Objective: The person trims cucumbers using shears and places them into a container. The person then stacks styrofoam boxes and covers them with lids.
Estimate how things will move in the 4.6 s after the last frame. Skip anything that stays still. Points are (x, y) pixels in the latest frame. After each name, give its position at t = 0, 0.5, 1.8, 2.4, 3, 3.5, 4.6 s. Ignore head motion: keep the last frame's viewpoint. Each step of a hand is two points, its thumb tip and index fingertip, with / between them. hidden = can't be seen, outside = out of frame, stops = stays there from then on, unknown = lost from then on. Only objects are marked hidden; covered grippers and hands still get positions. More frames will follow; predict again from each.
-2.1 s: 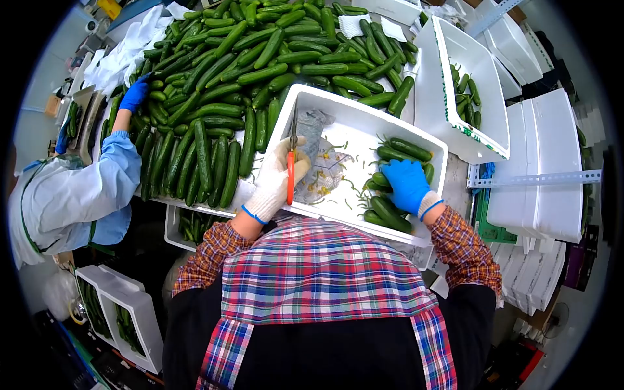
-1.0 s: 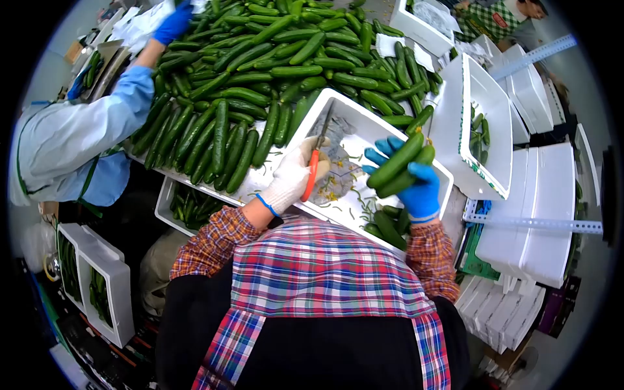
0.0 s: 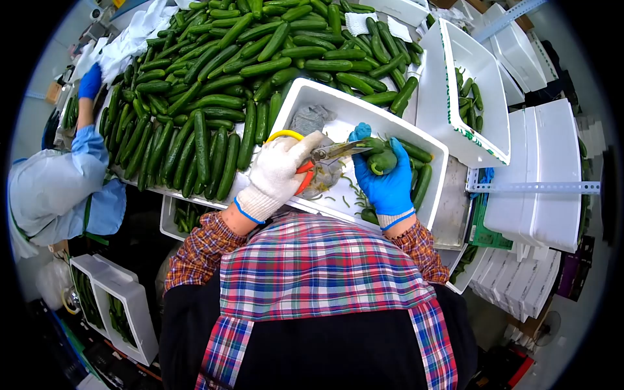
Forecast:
orange and yellow handled shears: (312, 157) (314, 154) (339, 148) (338, 155) (324, 152) (317, 156) (309, 142)
pair of green cucumbers: (378, 156) (375, 158) (361, 153) (347, 166) (338, 171) (337, 173) (357, 159)
left hand: (302, 166)/(318, 135) (301, 164)/(317, 133) (354, 175)/(348, 135) (339, 170)/(339, 146) (327, 164)/(330, 135) (317, 161)/(320, 142) (318, 159)/(316, 137)
right hand: (397, 141)/(367, 127) (394, 143)/(362, 130) (355, 158)/(369, 129) (349, 169)/(348, 146) (336, 177)/(335, 155) (339, 182)/(331, 158) (348, 172)/(348, 144)

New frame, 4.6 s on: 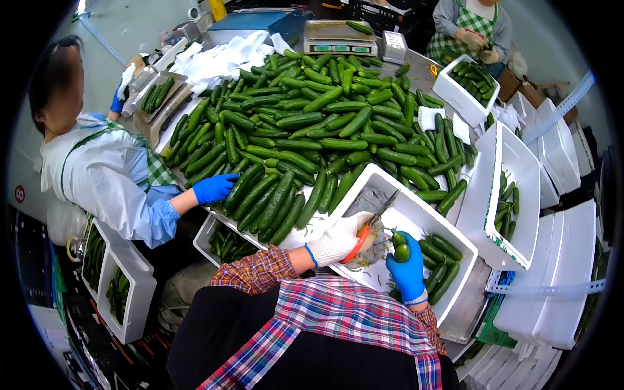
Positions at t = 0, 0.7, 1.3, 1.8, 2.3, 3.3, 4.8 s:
orange and yellow handled shears: (368, 225) (374, 233) (346, 233) (343, 233) (349, 235) (360, 229) (366, 236)
pair of green cucumbers: (401, 248) (397, 246) (402, 219) (318, 121) hidden hidden hidden
single green cucumber: hidden hidden hidden hidden hidden (431, 289) (407, 252)
left hand: (372, 241)/(374, 222) (384, 250)/(387, 226) (360, 241)/(360, 221) (355, 242)/(357, 220) (359, 243)/(363, 223) (364, 240)/(364, 217) (377, 258)/(379, 238)
right hand: (390, 257)/(397, 234) (389, 252)/(395, 230) (421, 205)/(402, 189) (333, 99)/(319, 103) (399, 170)/(390, 160) (430, 295)/(435, 278) (407, 263)/(412, 226)

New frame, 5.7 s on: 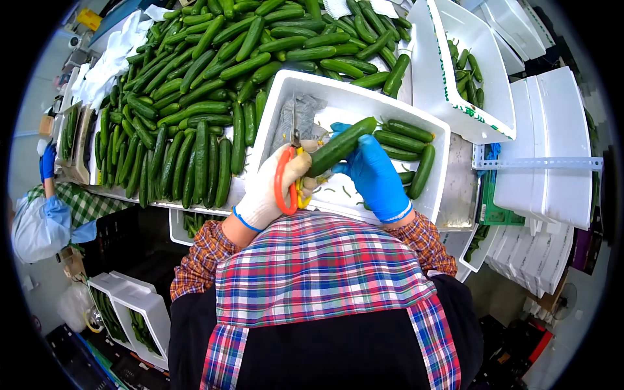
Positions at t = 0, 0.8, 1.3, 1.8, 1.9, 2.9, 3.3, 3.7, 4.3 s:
orange and yellow handled shears: (294, 152) (296, 158) (289, 157) (276, 163) (273, 168) (180, 251) (242, 280) (231, 268) (251, 263)
single green cucumber: (341, 146) (343, 152) (334, 144) (320, 152) (316, 155) (169, 190) (125, 174) (117, 152) (105, 128)
left hand: (309, 158)/(316, 147) (313, 161)/(318, 161) (307, 159)/(309, 156) (288, 166)/(297, 166) (286, 173)/(291, 168) (188, 246)/(186, 234) (239, 269)/(237, 269) (233, 257)/(235, 260) (249, 250)/(252, 252)
right hand: (363, 139)/(342, 125) (333, 168)/(323, 142) (327, 163)/(317, 141) (310, 170)/(298, 146) (302, 177)/(292, 155) (175, 201)/(163, 196) (127, 188)/(119, 175) (116, 168)/(109, 157) (103, 139)/(98, 134)

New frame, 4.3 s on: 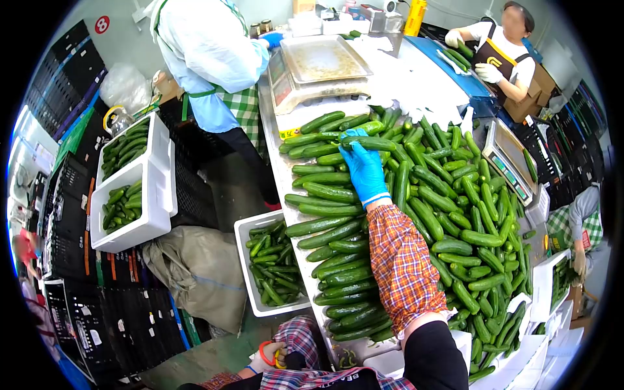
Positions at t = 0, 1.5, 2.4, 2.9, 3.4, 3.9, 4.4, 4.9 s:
orange and yellow handled shears: (270, 350) (265, 355) (264, 356) (270, 352) (271, 349) (266, 349) (272, 346) (322, 376)
single green cucumber: (369, 143) (365, 141) (361, 174) (358, 198) (287, 307) (265, 301) hidden hidden
left hand: (282, 344)/(282, 349) (277, 347)/(278, 353) (276, 347)/(278, 352) (279, 344)/(281, 346) (278, 341)/(282, 344) (274, 345)/(275, 348) (280, 347)/(282, 342) (324, 381)/(334, 370)
right hand: (355, 145)/(356, 130) (355, 146)/(354, 134) (360, 156)/(366, 143) (374, 189)/(365, 177) (288, 313)/(276, 305) (271, 314)/(270, 306) (352, 384)/(343, 366) outside

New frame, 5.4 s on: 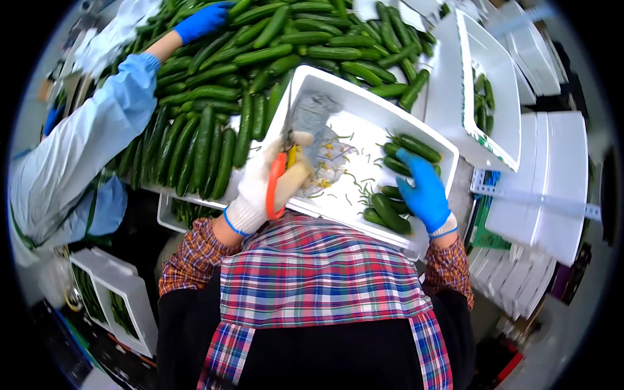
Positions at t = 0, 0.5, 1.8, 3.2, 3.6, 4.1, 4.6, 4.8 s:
orange and yellow handled shears: (286, 158) (317, 142) (318, 143) (334, 167) (313, 154) (322, 161) (317, 156) (313, 158)
pair of green cucumbers: (412, 152) (409, 156) (381, 145) (372, 141) (366, 145) (376, 151) (380, 158) (374, 157)
left hand: (303, 167)/(305, 144) (326, 158)/(323, 138) (347, 170)/(335, 142) (333, 175)/(342, 147) (321, 159)/(319, 137) (338, 175)/(326, 137) (328, 157)/(345, 171) (320, 152)/(331, 173)
right hand: (399, 181)/(402, 155) (402, 179)/(414, 145) (394, 148)/(376, 104) (380, 131)/(366, 118) (380, 136)/(365, 115) (387, 158)/(375, 115) (393, 167)/(372, 116) (392, 163)/(369, 117)

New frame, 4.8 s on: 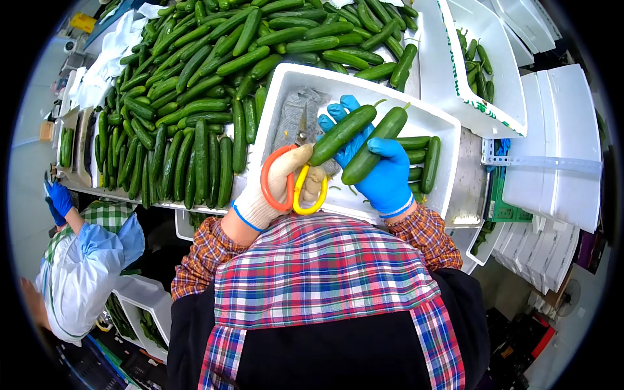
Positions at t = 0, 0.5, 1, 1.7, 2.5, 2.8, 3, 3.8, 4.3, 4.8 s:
orange and yellow handled shears: (298, 151) (320, 162) (293, 153) (298, 158) (310, 159) (315, 164) (304, 156) (282, 146) (281, 148) (288, 146)
pair of green cucumbers: (359, 140) (355, 140) (348, 147) (353, 152) (375, 153) (369, 153) (378, 155) (321, 36) hidden hidden
left hand: (304, 145)/(320, 163) (338, 177)/(322, 138) (303, 145)/(322, 158) (321, 170)/(318, 156) (302, 170)/(310, 142) (304, 176)/(316, 145) (311, 169)/(313, 144) (299, 156)/(297, 133) (298, 159)/(296, 135) (305, 155)/(305, 133)
right hand: (376, 142)/(349, 100) (361, 129)/(344, 114) (384, 126)/(351, 110) (380, 132)/(353, 113) (361, 168)/(358, 124) (359, 166)/(354, 123) (366, 166)/(355, 124) (332, 10)/(307, 17) (202, 10)/(184, 26) (427, 153)/(424, 136)

